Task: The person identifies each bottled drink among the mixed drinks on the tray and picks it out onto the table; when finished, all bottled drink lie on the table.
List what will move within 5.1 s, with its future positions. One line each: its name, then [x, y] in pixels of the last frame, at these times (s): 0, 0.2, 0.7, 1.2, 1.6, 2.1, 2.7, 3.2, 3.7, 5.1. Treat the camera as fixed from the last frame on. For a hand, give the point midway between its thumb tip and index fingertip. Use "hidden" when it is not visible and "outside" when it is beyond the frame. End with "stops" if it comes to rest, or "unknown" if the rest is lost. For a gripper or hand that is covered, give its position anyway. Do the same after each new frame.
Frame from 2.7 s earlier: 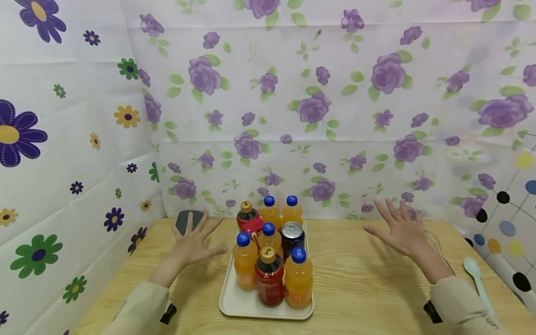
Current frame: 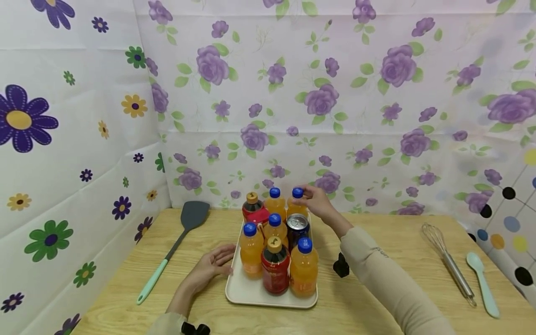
orange soda bottle with blue cap: [296, 207] [296, 207] [303, 197] [325, 190] [354, 189] [381, 199] [398, 208] stops
right hand: [289, 194] [289, 193] [298, 177] [321, 168] [350, 166] [377, 175] [394, 184] [394, 184] [396, 182] [298, 173]

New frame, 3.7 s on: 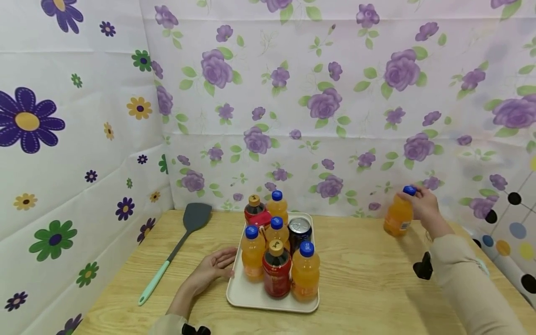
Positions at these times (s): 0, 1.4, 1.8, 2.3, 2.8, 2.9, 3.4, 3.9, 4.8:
orange soda bottle with blue cap: [277, 208] [277, 208] [277, 208] [278, 209] [278, 210] [278, 210] [278, 210] [279, 209] [313, 184]
right hand: [399, 186] [300, 176] [277, 186] [270, 195] [270, 195] [270, 196] [269, 197] [272, 194] [309, 162]

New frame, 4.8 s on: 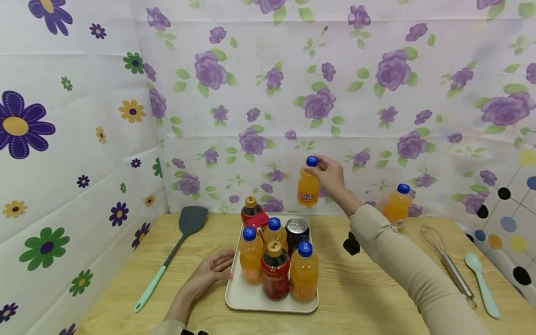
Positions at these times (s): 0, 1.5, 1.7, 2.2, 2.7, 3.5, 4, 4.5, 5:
orange soda bottle with blue cap: [309, 184] [368, 208] stops
right hand: [304, 162] [363, 185] [365, 186] [366, 183] [361, 171] [292, 171] [256, 188] [248, 198] [245, 204]

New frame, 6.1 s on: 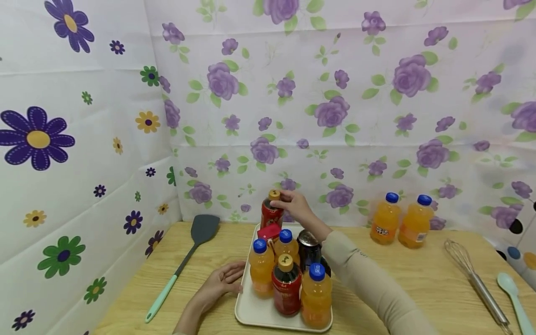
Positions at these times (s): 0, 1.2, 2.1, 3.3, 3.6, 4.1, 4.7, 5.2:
dark tea bottle with red label and gold cap: [272, 211] [351, 217] [355, 220] stops
right hand: [268, 195] [347, 192] [353, 196] [339, 202] [318, 227] [304, 261] [304, 275] [304, 274]

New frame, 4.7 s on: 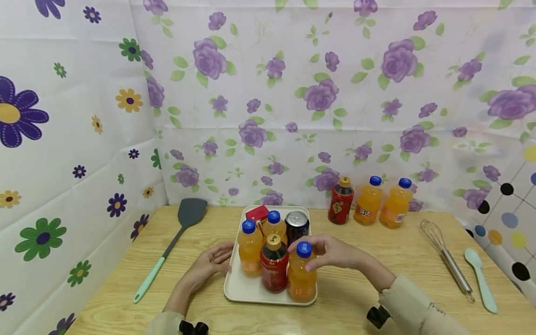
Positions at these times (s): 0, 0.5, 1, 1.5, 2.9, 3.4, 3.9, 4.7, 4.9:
orange soda bottle with blue cap: [302, 273] [302, 273] [303, 269] [323, 250] hidden [414, 228] stops
right hand: [292, 256] [291, 254] [293, 249] [317, 228] unknown

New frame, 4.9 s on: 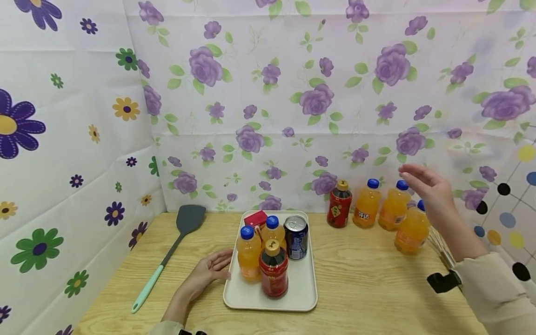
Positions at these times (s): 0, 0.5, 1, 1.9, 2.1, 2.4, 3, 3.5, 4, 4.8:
orange soda bottle with blue cap: [273, 234] [273, 234] [273, 234] [273, 235] [273, 235] [274, 235] [274, 227] [276, 208] [308, 193] [374, 216]
right hand: [395, 172] [330, 190] [279, 212] [261, 224] [260, 224] [260, 223] [262, 208] [266, 179] [303, 160] [366, 187]

